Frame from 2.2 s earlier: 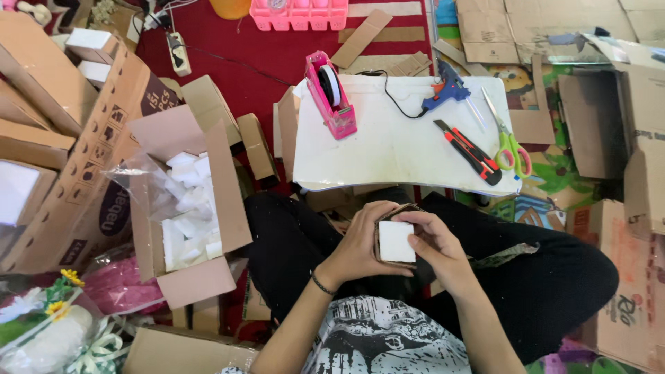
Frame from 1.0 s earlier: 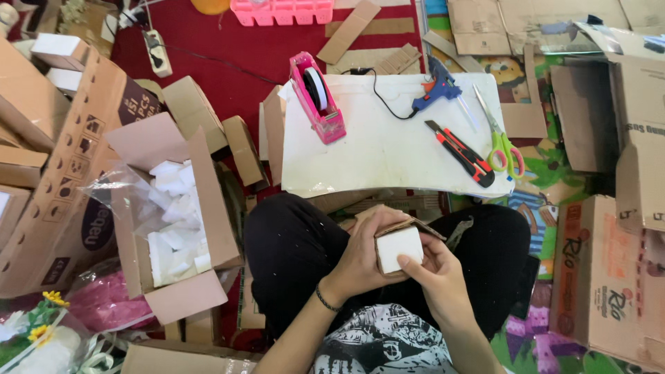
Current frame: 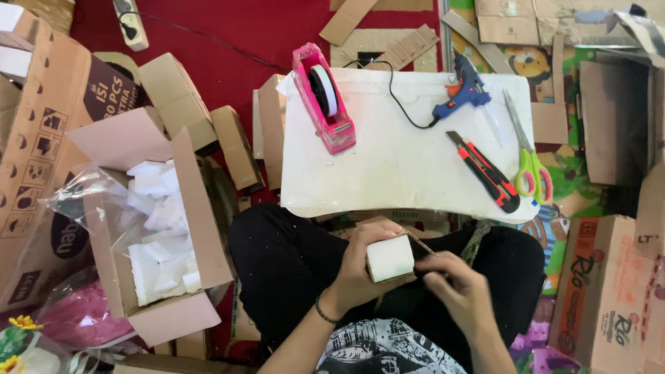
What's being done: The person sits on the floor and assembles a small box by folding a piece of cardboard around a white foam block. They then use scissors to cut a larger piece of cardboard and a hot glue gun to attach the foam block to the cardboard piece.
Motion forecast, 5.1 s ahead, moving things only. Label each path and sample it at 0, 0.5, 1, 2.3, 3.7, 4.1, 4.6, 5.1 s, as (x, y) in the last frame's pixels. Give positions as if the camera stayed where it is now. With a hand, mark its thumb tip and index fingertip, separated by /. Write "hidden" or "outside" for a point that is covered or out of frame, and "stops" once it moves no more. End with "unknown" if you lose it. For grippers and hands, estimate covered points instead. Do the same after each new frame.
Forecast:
white foam block: (391, 258) (393, 256) (394, 254) (395, 242) (381, 203) (397, 179) (390, 180) (388, 174)
creased cardboard piece with jelly logo: (399, 243) (398, 271) (399, 272) (398, 259) (394, 246) (403, 220) (394, 209) (379, 207)
left hand: (414, 279)/(392, 237) (419, 274)/(398, 232) (418, 271)/(399, 228) (416, 265)/(397, 220) (395, 215)/(383, 197) (404, 182)/(379, 155) (364, 209)/(350, 163) (389, 211)/(392, 177)
right hand: (426, 274)/(418, 269) (404, 280)/(414, 238) (401, 279)/(416, 238) (403, 266)/(416, 230) (430, 226)/(434, 203) (412, 194)/(407, 182) (390, 198)/(400, 182) (391, 192)/(396, 178)

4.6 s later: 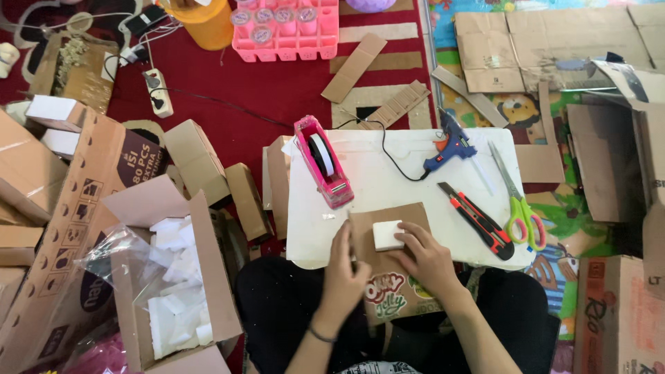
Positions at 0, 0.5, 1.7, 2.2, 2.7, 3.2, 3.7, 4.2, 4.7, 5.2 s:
creased cardboard piece with jelly logo: (393, 264) (380, 260) (371, 264) stops
blue hot glue gun: (454, 142) (454, 142) (425, 169) (407, 194) (407, 195) (410, 195) (416, 196) (418, 202) stops
left hand: (363, 264)/(349, 221) (390, 263)/(391, 231) (381, 269)/(383, 239) stops
right hand: (389, 252)/(397, 237) (390, 245)/(394, 232) (437, 184)/(430, 178) (406, 202)/(427, 212) (407, 202)/(424, 217) (410, 204)/(431, 217) (412, 209)/(435, 215) (414, 213)/(428, 218) (411, 211)/(429, 221) (414, 210)/(433, 221)

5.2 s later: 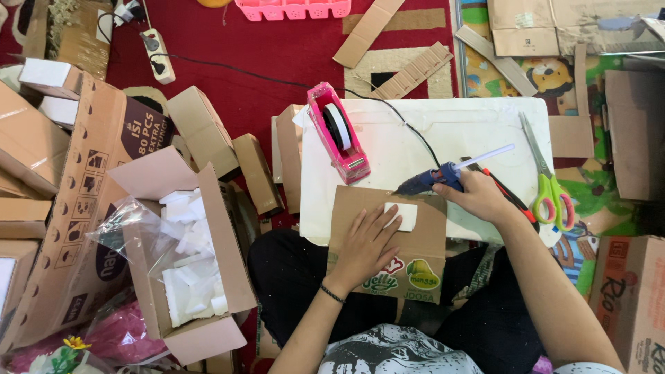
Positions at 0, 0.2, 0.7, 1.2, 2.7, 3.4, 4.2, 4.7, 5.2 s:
blue hot glue gun: (436, 179) (439, 177) (443, 180) (445, 179) (449, 181) (448, 179) (456, 179) (468, 178) (461, 181)
right hand: (435, 187)/(454, 198) (435, 186)/(453, 196) (443, 188)/(459, 199) (436, 184)/(454, 197) (449, 188)/(451, 199) (443, 185)/(459, 200) (457, 187)/(473, 197) (461, 187)/(468, 197) (459, 185)/(474, 204)

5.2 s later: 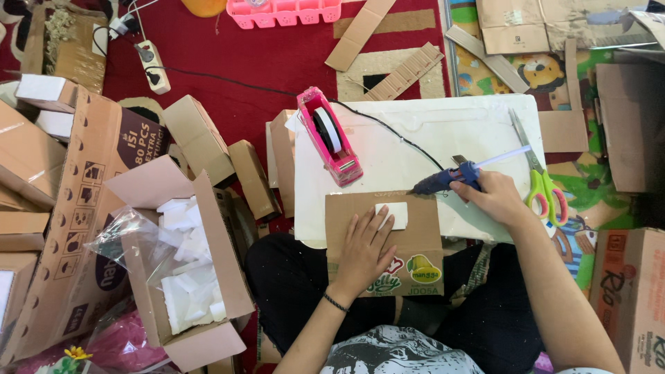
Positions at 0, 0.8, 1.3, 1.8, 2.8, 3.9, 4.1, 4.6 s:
blue hot glue gun: (453, 179) (463, 177) (470, 177) (467, 176) (480, 174) (510, 153) (507, 126) (491, 123)
right hand: (451, 183)/(467, 201) (457, 183)/(475, 194) (469, 184)/(477, 197) (470, 180)/(479, 200) (478, 180)/(508, 194) (502, 162)/(496, 160) (507, 131)/(510, 126) (482, 161)/(513, 144)

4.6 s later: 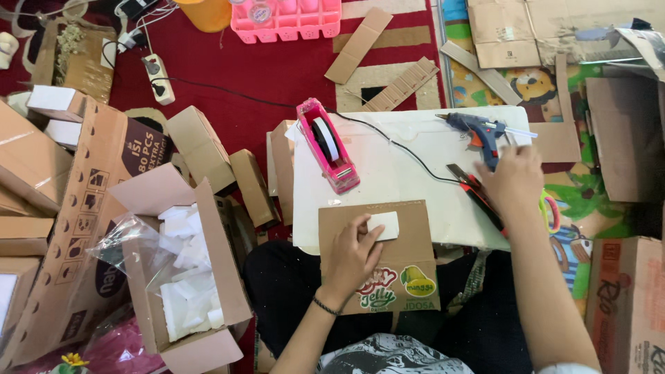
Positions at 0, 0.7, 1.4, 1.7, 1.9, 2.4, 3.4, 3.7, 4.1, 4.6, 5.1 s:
white foam block: (382, 225) (386, 229) (400, 243) (398, 251) (404, 255) (403, 268) (402, 267) (401, 267) (398, 267) (396, 269) (390, 254)
creased cardboard piece with jelly logo: (378, 258) (384, 264) (392, 272) (397, 274) (392, 278) (388, 288) stops
left hand: (381, 245)/(383, 228) (345, 227)/(321, 199) (336, 229)/(378, 223) (364, 249)/(394, 220) (365, 275)/(384, 221) (391, 320)/(396, 240) (397, 321)/(398, 245) (399, 320)/(399, 246) (402, 316)/(397, 246) (406, 311)/(396, 249) (400, 294)/(385, 237)
right hand: (476, 170)/(507, 153) (397, 242)/(389, 226) (413, 256)/(408, 243) (419, 263)/(401, 251) (425, 270)/(404, 258) (425, 285)/(409, 274) (421, 284)/(407, 274) (421, 283)/(406, 273) (420, 284)/(402, 274) (417, 285)/(398, 276) (400, 282)/(393, 258)

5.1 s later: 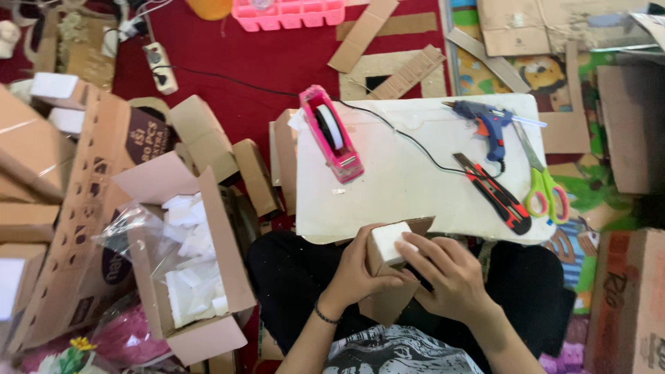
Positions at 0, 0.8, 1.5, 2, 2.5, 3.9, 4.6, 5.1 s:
white foam block: (394, 242) (395, 261) (402, 266) (400, 260) (401, 261) (370, 244) (379, 252) (381, 254)
creased cardboard piece with jelly logo: (391, 278) (389, 295) (398, 292) (397, 288) (393, 284) (391, 268) (391, 274) (390, 273)
left hand: (404, 282)/(390, 225) (407, 308)/(394, 243) (420, 312)/(398, 246) (415, 304)/(397, 240) (417, 310)/(399, 236) (373, 283)/(365, 222) (402, 286)/(376, 227) (405, 288)/(380, 229)
right hand: (404, 270)/(397, 246) (387, 283)/(389, 255) (400, 273)/(395, 263) (409, 276)/(399, 256) (413, 274)/(409, 258) (420, 249)/(410, 222) (414, 259)/(406, 239) (416, 270)/(404, 242)

